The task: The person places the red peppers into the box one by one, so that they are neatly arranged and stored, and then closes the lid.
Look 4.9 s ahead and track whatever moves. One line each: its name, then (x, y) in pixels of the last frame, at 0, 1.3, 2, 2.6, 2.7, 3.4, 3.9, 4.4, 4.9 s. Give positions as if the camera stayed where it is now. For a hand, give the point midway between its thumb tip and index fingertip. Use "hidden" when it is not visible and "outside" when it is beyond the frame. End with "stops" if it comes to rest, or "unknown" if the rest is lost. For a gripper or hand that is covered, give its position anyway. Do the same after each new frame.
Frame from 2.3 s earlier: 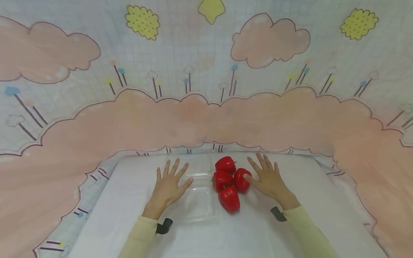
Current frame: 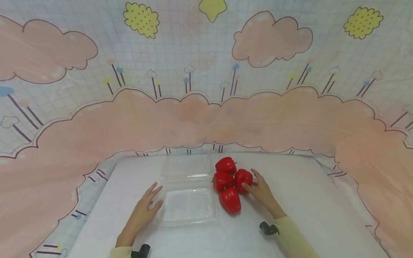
red bell pepper: (243, 181) (245, 179) (244, 175) (236, 175) (233, 176) (221, 181) (209, 185) (199, 188) (189, 192)
right hand: (242, 176) (241, 176) (241, 172) (232, 172) (230, 173) (217, 178) (206, 181) (195, 186) (184, 189)

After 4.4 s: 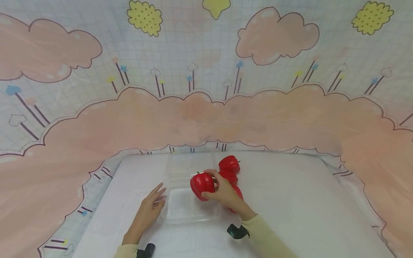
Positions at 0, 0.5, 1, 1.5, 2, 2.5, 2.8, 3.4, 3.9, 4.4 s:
red bell pepper: (203, 186) (192, 190) (185, 191) (183, 191) (181, 193) stops
right hand: (199, 184) (188, 187) (180, 188) (177, 189) (176, 190) (177, 190) (176, 190) (177, 189) (178, 189) (178, 183)

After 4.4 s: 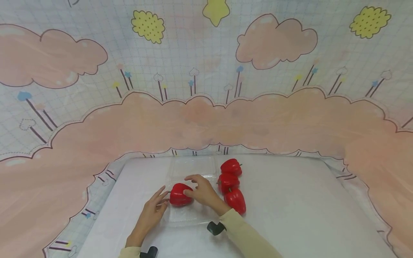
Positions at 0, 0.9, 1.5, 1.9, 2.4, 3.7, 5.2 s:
right hand: (180, 186) (185, 182) (199, 183) (208, 182) (218, 181) (229, 192) (230, 196)

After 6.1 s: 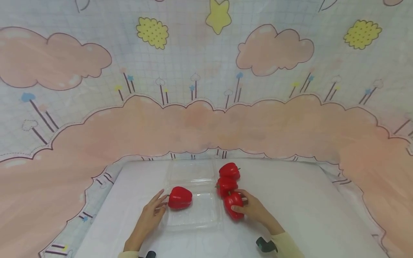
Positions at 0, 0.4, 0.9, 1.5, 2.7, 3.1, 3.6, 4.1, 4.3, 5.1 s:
red bell pepper: (234, 205) (236, 204) (241, 196) (237, 191) (215, 190) (209, 191) (205, 191) stops
right hand: (229, 200) (230, 198) (236, 191) (233, 186) (211, 184) (206, 185) (202, 186) (199, 188) stops

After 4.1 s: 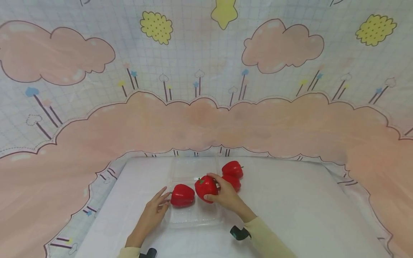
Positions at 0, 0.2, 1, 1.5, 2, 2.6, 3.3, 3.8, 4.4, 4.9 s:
red bell pepper: (206, 188) (207, 188) (206, 189) (206, 191) (206, 193) (206, 195) stops
right hand: (202, 186) (201, 186) (202, 189) (200, 191) (199, 192) (200, 192) (203, 183) (212, 182) (225, 182) (231, 183)

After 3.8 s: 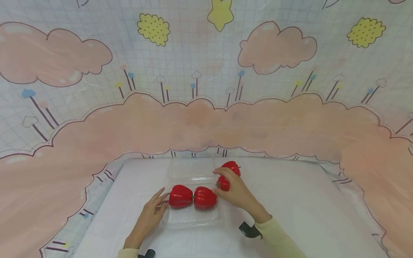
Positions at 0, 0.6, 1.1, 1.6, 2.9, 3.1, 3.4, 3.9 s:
red bell pepper: (226, 184) (226, 184) (226, 184) (228, 185) (229, 185) (231, 185) (234, 185) (236, 184)
right hand: (209, 182) (223, 181) (228, 183) (225, 186) (221, 186) (224, 186) (228, 184) (230, 183)

